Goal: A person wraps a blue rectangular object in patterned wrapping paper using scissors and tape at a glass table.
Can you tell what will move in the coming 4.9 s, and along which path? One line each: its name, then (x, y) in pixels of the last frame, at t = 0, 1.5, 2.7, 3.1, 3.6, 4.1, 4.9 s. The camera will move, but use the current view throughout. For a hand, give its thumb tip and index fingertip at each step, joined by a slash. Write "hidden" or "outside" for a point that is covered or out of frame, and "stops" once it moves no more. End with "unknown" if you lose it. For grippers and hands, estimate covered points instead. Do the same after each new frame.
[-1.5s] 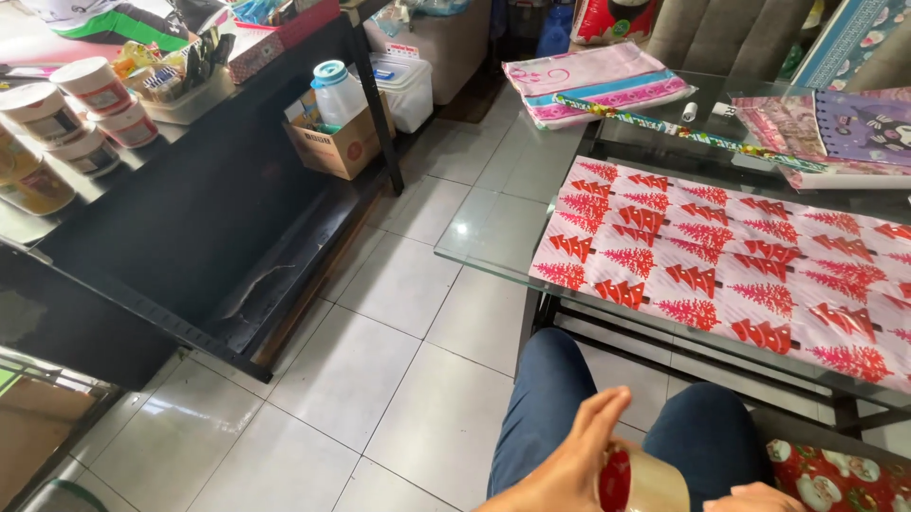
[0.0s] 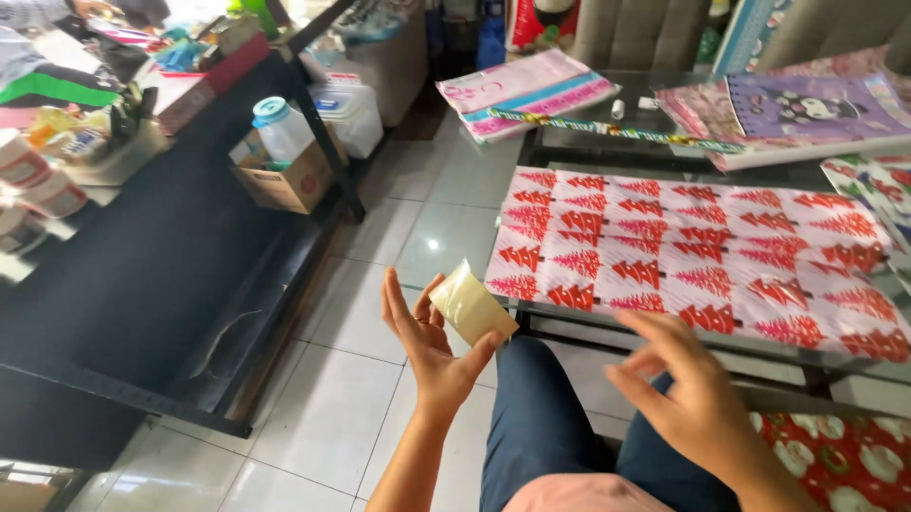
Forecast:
roll of clear tape with red core: (471, 306) (428, 267) stops
left hand: (495, 335)/(393, 277) (622, 309)/(591, 242) (587, 234)/(611, 219) (692, 253)/(681, 209) (693, 251)/(675, 223) (690, 255)/(670, 230) (522, 175)/(494, 192)
right hand: (615, 374)/(618, 316) (700, 293)/(697, 298) (730, 242)/(709, 198) (743, 249)/(714, 208) (733, 241)/(716, 203) (734, 243)/(712, 207) (693, 262)/(707, 214)

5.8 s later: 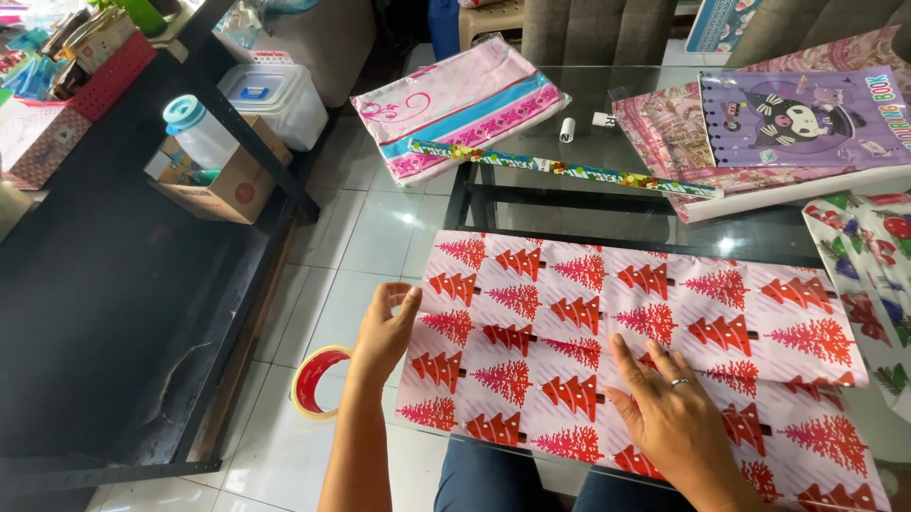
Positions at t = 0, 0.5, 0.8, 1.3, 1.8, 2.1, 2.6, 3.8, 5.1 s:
left hand: (418, 288)/(414, 292) (415, 285)/(411, 277) (423, 290)/(413, 272) (430, 298)/(415, 287) (408, 296)/(417, 302) (423, 315)/(423, 307) (419, 301)/(429, 300) (587, 378)/(586, 340) (584, 378)/(586, 337)
right hand: (604, 400)/(616, 338) (604, 399)/(618, 339) (605, 398)/(617, 337) (605, 397)/(622, 335) (605, 395)/(623, 333) (605, 395)/(622, 332) (604, 395)/(621, 332) (605, 394)/(647, 331) (604, 389)/(658, 328)

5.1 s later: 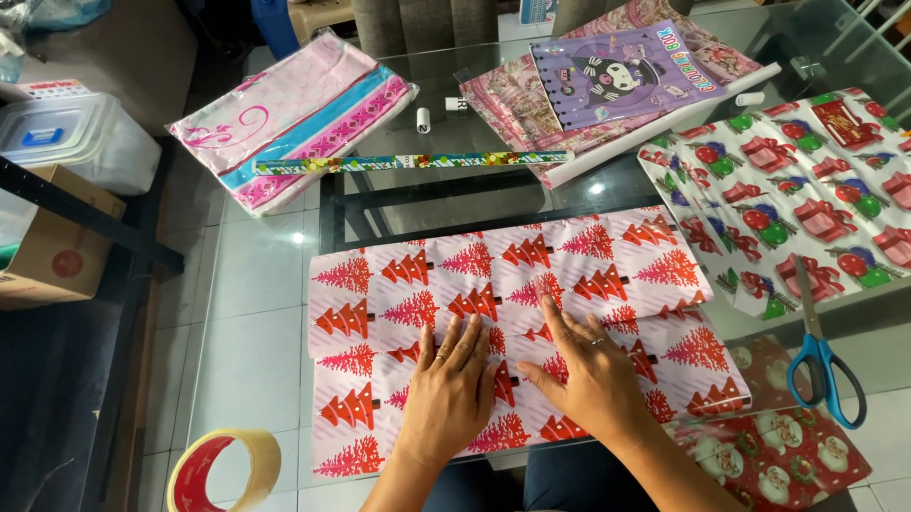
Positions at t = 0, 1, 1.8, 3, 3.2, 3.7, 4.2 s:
left hand: (496, 368)/(488, 327) (495, 369)/(489, 333) (524, 393)/(480, 334) (514, 404)/(456, 349) stops
right hand: (516, 372)/(547, 300) (517, 370)/(553, 299) (544, 349)/(561, 294) (500, 328)/(516, 334) (500, 331)/(519, 333) (503, 334)/(520, 335) (508, 334)/(526, 334)

